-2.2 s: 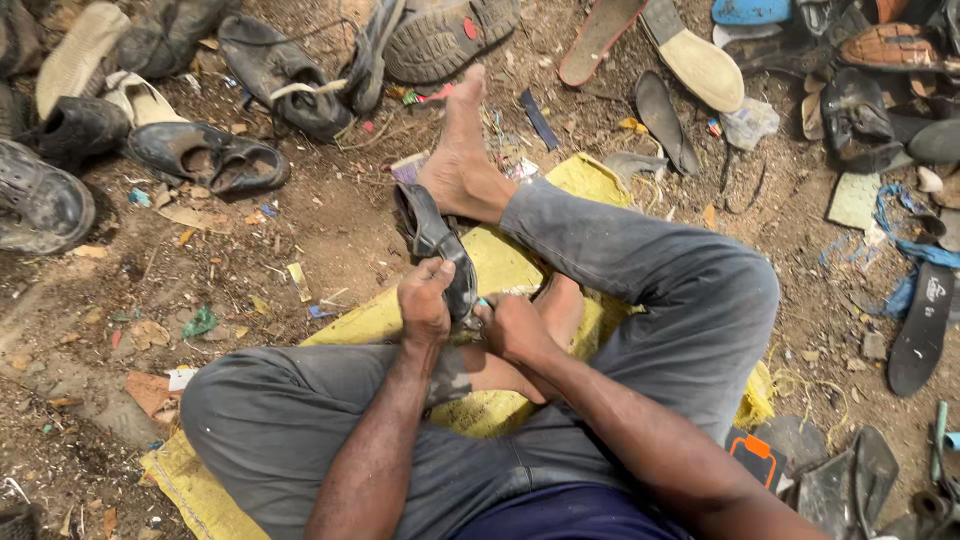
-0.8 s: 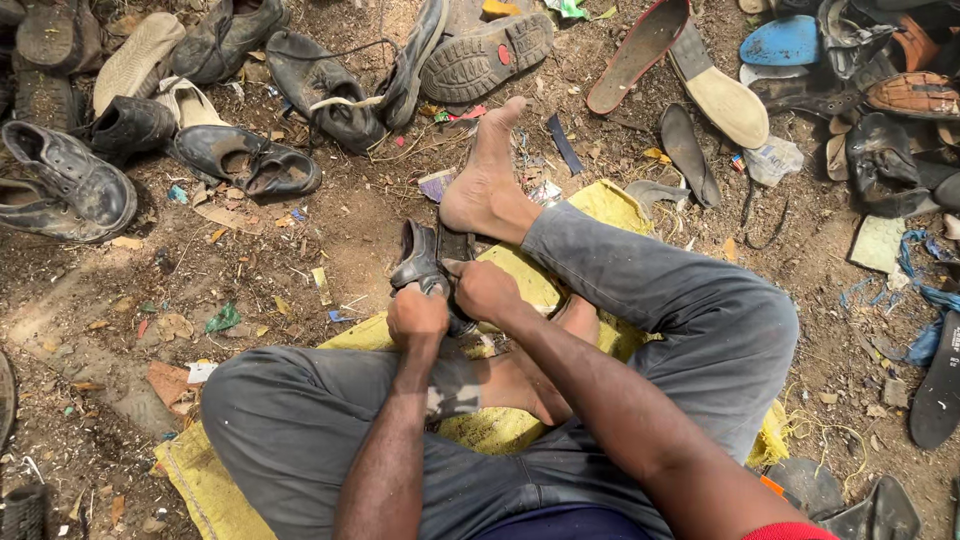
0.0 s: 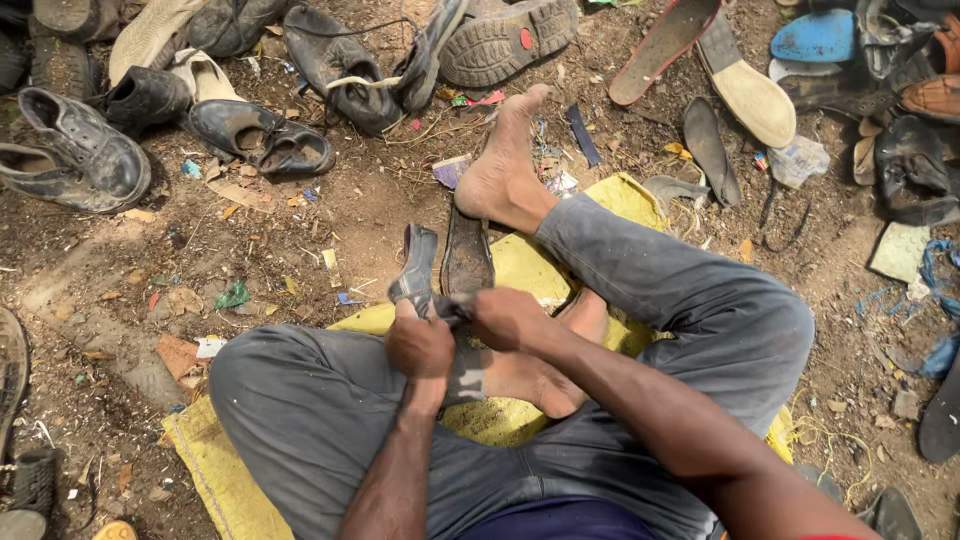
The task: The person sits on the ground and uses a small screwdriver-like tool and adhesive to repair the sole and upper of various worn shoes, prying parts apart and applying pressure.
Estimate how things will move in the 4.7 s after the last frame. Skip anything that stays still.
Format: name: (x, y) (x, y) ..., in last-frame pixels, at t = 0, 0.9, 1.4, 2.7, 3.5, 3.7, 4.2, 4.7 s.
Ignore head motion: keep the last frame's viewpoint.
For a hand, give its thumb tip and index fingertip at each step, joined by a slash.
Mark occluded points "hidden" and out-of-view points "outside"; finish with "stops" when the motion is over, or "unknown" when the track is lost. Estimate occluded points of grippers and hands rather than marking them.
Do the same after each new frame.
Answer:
knife with teal handle: (471, 306) (460, 319) (525, 300) (549, 272) (487, 297) (492, 291) (479, 261) (492, 290)
black leather shoe upper: (418, 279) (421, 316) (379, 248) hidden hidden hidden hidden hidden
black strap shoe: (261, 138) (261, 138) (261, 138) (261, 138) (261, 138) (233, 113) (380, 207) (406, 219)
left hand: (429, 307)/(417, 316) (433, 361)/(422, 343) (423, 274)/(409, 266) (443, 263)/(427, 276) (246, 162)/(240, 166) (285, 85)/(259, 122) (385, 253)/(366, 224) (413, 248)/(406, 226)
right hand: (477, 321)/(477, 319) (485, 334)/(457, 322) (535, 319)/(527, 295) (560, 280)/(549, 258) (494, 307)/(487, 286) (497, 306)/(491, 284) (490, 279)/(481, 260) (491, 301)/(493, 274)

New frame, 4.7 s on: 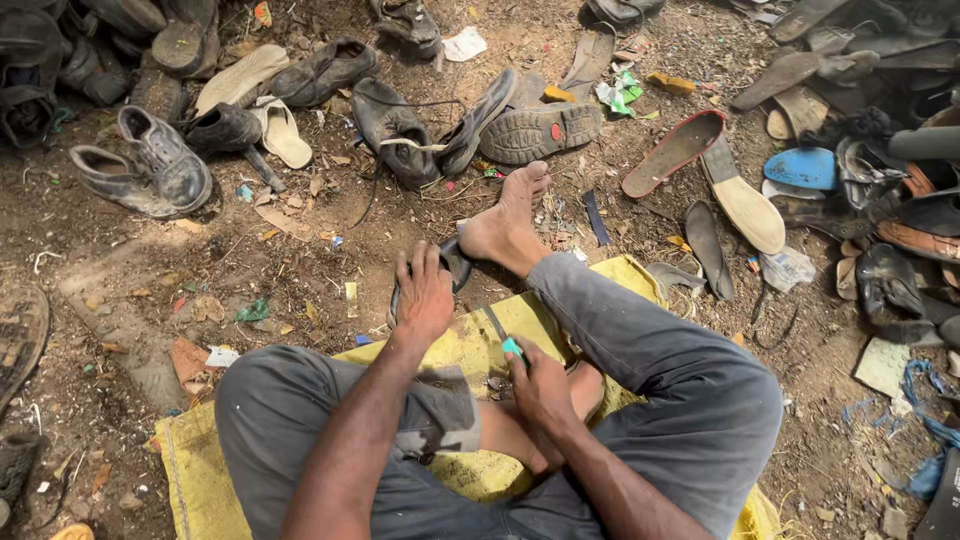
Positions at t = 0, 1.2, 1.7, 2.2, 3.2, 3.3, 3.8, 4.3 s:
knife with teal handle: (509, 343) (490, 294) (476, 306) (463, 324) (512, 344) (510, 347) (515, 349) (517, 356)
black strap shoe: (438, 274) (441, 268) (444, 268) (443, 269) (461, 284) (467, 280) (476, 297) (478, 299)
left hand: (440, 300)/(437, 281) (433, 287)/(442, 284) (445, 287)/(447, 282) (446, 282)/(443, 282) (463, 321)/(446, 303) (484, 327)/(475, 300) (488, 343)/(483, 311) (496, 336)/(485, 330)
right hand: (507, 353)/(510, 330) (487, 309)/(492, 293) (474, 305)/(481, 317) (465, 336)/(461, 341) (510, 351)/(508, 364) (508, 352)/(504, 363) (512, 354)/(511, 366) (514, 360)/(512, 372)

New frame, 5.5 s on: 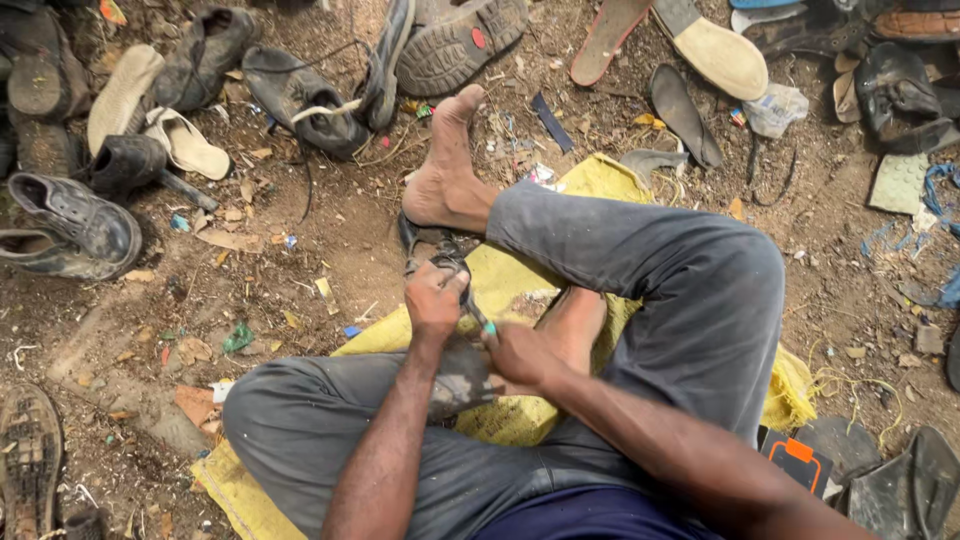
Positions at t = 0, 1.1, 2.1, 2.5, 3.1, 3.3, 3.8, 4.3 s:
knife with teal handle: (486, 326) (472, 347) (467, 284) (426, 265) (411, 294) (418, 301) (441, 287) (436, 277)
black strap shoe: (435, 255) (448, 258) (383, 240) (379, 234) (361, 214) (377, 217) (416, 233) (414, 235)
left hand: (459, 274)/(456, 273) (469, 290)/(461, 266) (435, 257)/(424, 242) (415, 234)/(406, 231) (370, 215)/(364, 207) (381, 233)/(375, 218) (398, 266)/(392, 257) (414, 266)/(408, 272)
right hand: (484, 330)/(493, 345) (470, 351)/(479, 367) (472, 287)/(470, 306) (419, 266)/(422, 290) (404, 303)/(413, 320) (414, 301)/(422, 325) (437, 290)/(449, 308) (428, 284)/(447, 296)

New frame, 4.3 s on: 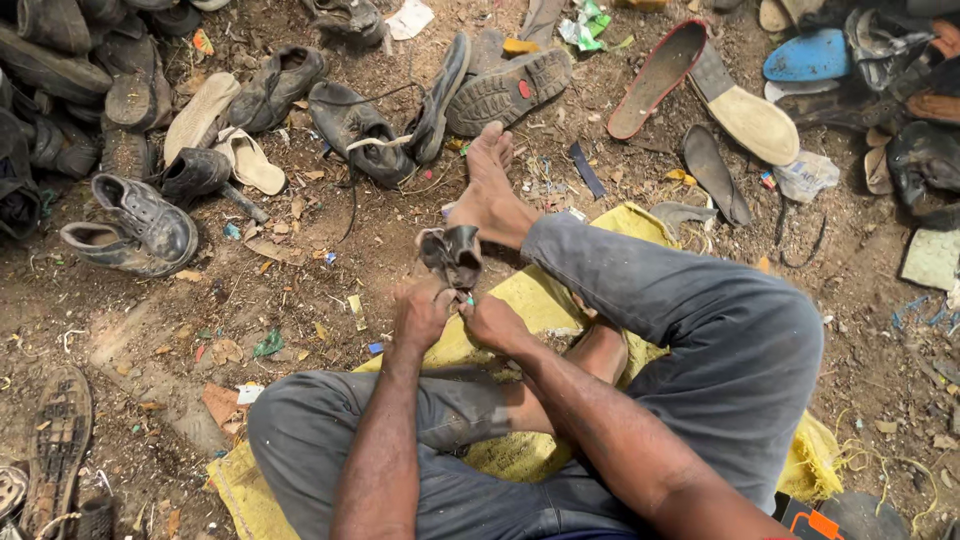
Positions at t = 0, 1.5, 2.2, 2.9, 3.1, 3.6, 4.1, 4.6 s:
knife with teal handle: (468, 300) (468, 344) (447, 295) (437, 322) (450, 339) (486, 306) (477, 311) (474, 308)
black strap shoe: (451, 258) (443, 270) (386, 284) (370, 303) (382, 315) (341, 279) (414, 265) hidden
left hand: (449, 287)/(442, 293) (446, 274)/(455, 287) (408, 315)/(386, 308) (393, 324)/(377, 331) (401, 332)/(381, 342) (394, 296)/(361, 290) (454, 311)/(429, 273) (347, 292)/(334, 280)
right hand: (460, 306)/(477, 319) (459, 344)/(466, 373) (447, 301)/(449, 296) (448, 329)/(451, 334) (464, 347)/(454, 348) (496, 318)/(487, 298) (482, 317)/(467, 301) (477, 316)/(473, 309)

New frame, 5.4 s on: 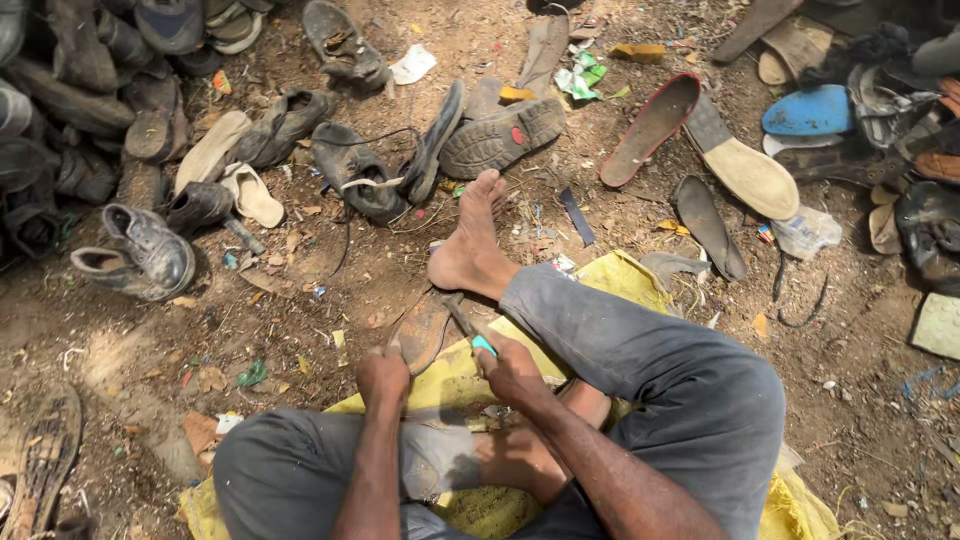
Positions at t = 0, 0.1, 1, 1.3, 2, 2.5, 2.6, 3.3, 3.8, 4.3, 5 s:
knife with teal handle: (478, 341) (477, 336) (460, 342) (462, 344) (474, 365) (450, 355) (447, 353) (456, 378) (442, 355) (419, 387) (414, 395)
brown shoe sole: (422, 332) (389, 339) hidden hidden hidden hidden hidden hidden hidden hidden hidden
dusty grey lace-up shoe: (358, 172) (358, 172) (342, 165) (376, 264) (436, 317) (445, 324) (446, 323) (438, 313) (431, 318) (437, 323) (447, 328)
left hand: (393, 342)/(391, 361) (346, 350)/(348, 371) (378, 187)/(374, 196) (350, 322)/(350, 309) (410, 363)/(415, 365) (419, 375)/(418, 373) (419, 374)/(419, 371) (401, 354)/(403, 356) (405, 352)/(405, 349) (415, 359)/(414, 353) (408, 351)/(415, 348)
right hand: (478, 348)/(473, 344) (476, 346)/(474, 334) (458, 349)/(468, 353) (457, 351)/(471, 353) (477, 372)/(489, 370) (459, 374)/(465, 366) (456, 370)/(462, 363) (454, 405)/(473, 394) (434, 359)/(449, 364) (408, 394)/(414, 412) (403, 393)/(398, 410)

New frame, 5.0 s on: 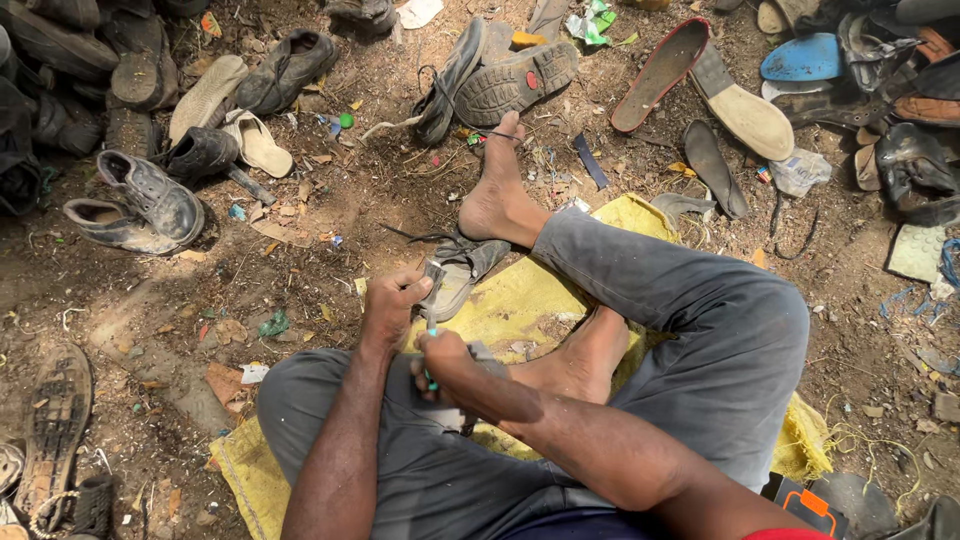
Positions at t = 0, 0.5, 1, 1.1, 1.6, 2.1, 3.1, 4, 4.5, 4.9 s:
knife with teal handle: (432, 332) (512, 346) (543, 347) (529, 332) (537, 379) (546, 352) (485, 337) (644, 94) (571, 265) (502, 279)
dusty grey lace-up shoe: (458, 272) (495, 279) (529, 276) (524, 271) (519, 281) (452, 275) (440, 278) (421, 280) (436, 264) (437, 250)
left hand: (430, 286)/(434, 284) (497, 323)/(496, 318) (563, 308)/(560, 301) (561, 302)/(556, 295) (503, 324)/(524, 305) (511, 293)/(513, 286) (468, 247)/(465, 255) (459, 270)/(453, 267) (475, 269)/(464, 260) (474, 248)/(462, 253)
right hand: (422, 330)/(418, 346) (506, 347)/(513, 362) (533, 343)/(530, 363) (516, 339)/(514, 355) (532, 382)/(530, 401) (540, 353)/(544, 386) (479, 335)/(480, 351) (637, 113)/(644, 118) (576, 266)/(570, 277) (502, 287)/(508, 306)

